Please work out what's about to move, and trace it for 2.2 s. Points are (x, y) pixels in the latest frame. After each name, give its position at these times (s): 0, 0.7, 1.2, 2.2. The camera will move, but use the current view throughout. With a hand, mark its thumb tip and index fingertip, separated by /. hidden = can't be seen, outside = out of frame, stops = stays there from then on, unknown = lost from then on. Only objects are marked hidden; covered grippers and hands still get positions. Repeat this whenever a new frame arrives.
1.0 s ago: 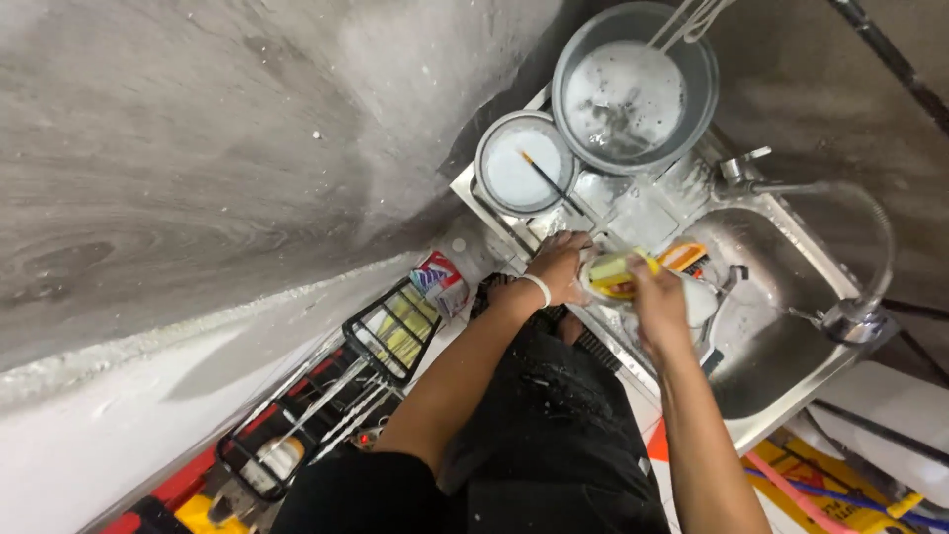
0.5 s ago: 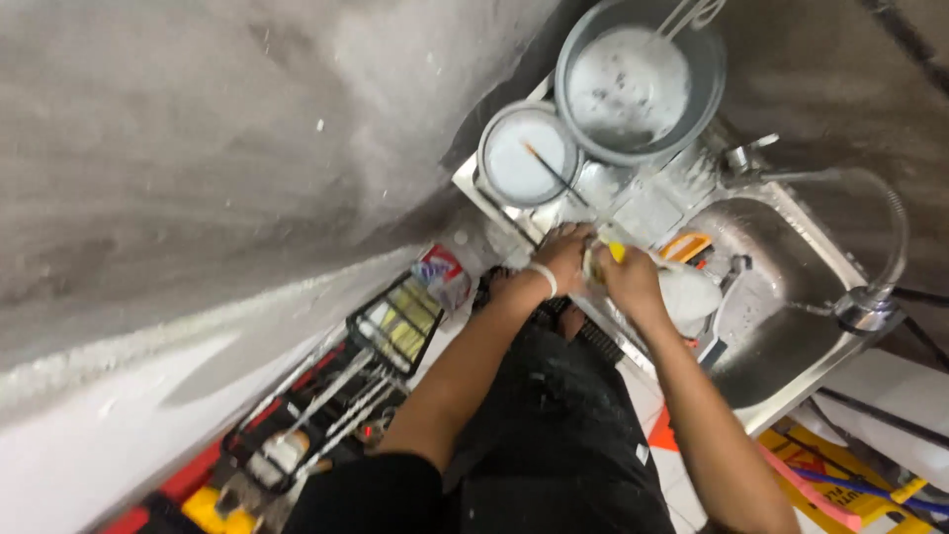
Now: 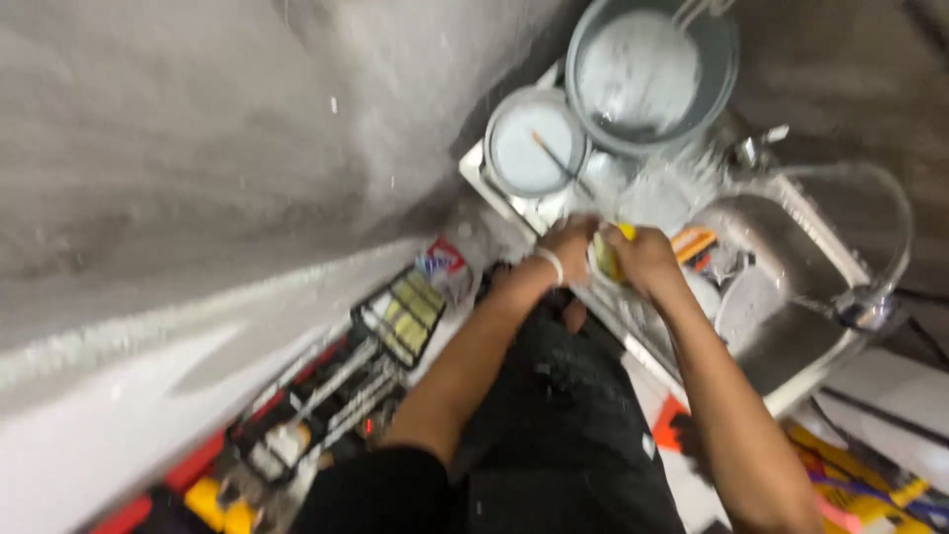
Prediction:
yellow sponge: (615, 248) (621, 257) (623, 249) (751, 315)
white soapy shoe: (664, 286) (674, 289) (663, 281) (683, 307)
left hand: (592, 277)/(600, 229) (608, 290)/(614, 232) (603, 280)/(617, 221) (632, 301)/(628, 246)
right hand: (599, 225)/(617, 248) (637, 236)/(627, 254) (621, 251)/(621, 255) (733, 319)/(739, 326)

